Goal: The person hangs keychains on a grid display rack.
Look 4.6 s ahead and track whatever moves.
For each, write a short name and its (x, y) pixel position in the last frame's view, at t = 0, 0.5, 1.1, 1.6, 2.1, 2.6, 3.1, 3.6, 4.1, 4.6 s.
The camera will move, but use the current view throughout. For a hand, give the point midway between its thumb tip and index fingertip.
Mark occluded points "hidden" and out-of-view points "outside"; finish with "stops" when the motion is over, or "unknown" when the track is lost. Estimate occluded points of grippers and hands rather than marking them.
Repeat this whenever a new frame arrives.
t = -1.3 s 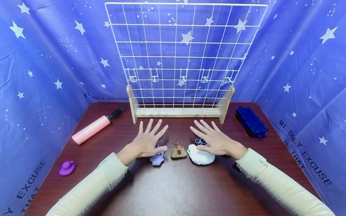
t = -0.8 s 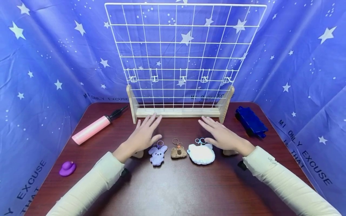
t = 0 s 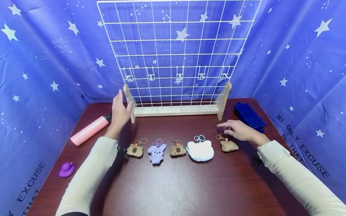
brown capybara plush keychain: (229, 146) (229, 146) (229, 146) (229, 146) (229, 147) (227, 143) (223, 138) (224, 129) (224, 115) (223, 104)
left hand: (127, 95) (127, 86) stops
right hand: (224, 129) (228, 135) (226, 137) (227, 136) (228, 136) (227, 129) (227, 125) (230, 115) (231, 100) (232, 88)

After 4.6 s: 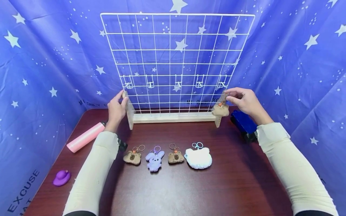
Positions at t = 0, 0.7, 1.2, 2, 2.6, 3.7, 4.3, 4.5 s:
brown capybara plush keychain: (221, 110) (219, 103) stops
right hand: (229, 95) (229, 88) (228, 87) (230, 88) (230, 101) (209, 129) (202, 142) (202, 144)

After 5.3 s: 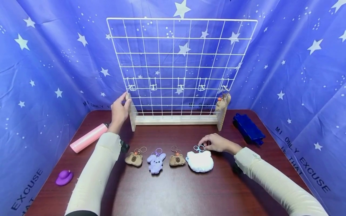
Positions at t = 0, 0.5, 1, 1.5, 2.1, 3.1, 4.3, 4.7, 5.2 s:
white cat plush keychain: (200, 161) (200, 161) (200, 162) (201, 157) (201, 149) (200, 135) (200, 112) (199, 108) (198, 106)
right hand: (204, 149) (206, 148) (205, 145) (207, 139) (207, 133) (206, 121) (208, 95) (207, 91) (206, 89)

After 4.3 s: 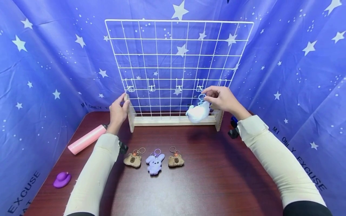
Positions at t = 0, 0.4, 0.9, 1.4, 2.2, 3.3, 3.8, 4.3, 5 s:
white cat plush keychain: (198, 113) (198, 109) (197, 106) (197, 104) stops
right hand: (206, 96) (205, 91) (204, 90) (206, 90) (203, 100) (179, 135) (174, 146) (174, 149) (176, 149)

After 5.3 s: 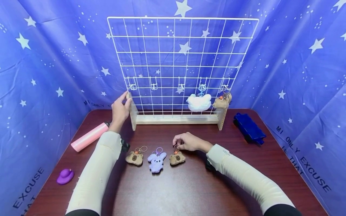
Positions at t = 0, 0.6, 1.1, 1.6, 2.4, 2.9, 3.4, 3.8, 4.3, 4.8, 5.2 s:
brown capybara plush keychain: (177, 158) (177, 156) (176, 154) (178, 142) (180, 128) (179, 116) (180, 108) (180, 104) (179, 104) (180, 103) (181, 101)
right hand: (178, 148) (178, 145) (179, 140) (180, 133) (183, 116) (184, 103) (184, 95) (184, 90) stops

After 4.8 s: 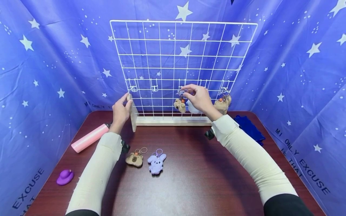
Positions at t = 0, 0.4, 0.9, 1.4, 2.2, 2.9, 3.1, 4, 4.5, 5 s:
brown capybara plush keychain: (135, 160) (135, 160) (135, 160) (135, 160) (135, 160) (136, 160) (136, 161) (144, 149) (152, 140) (154, 129)
left hand: (131, 95) (131, 95) (130, 98) (135, 118) (148, 149) (146, 151) (147, 151) (151, 137) (154, 127) (156, 116)
right hand: (185, 91) (186, 91) (194, 100) (221, 98) (234, 94) stops

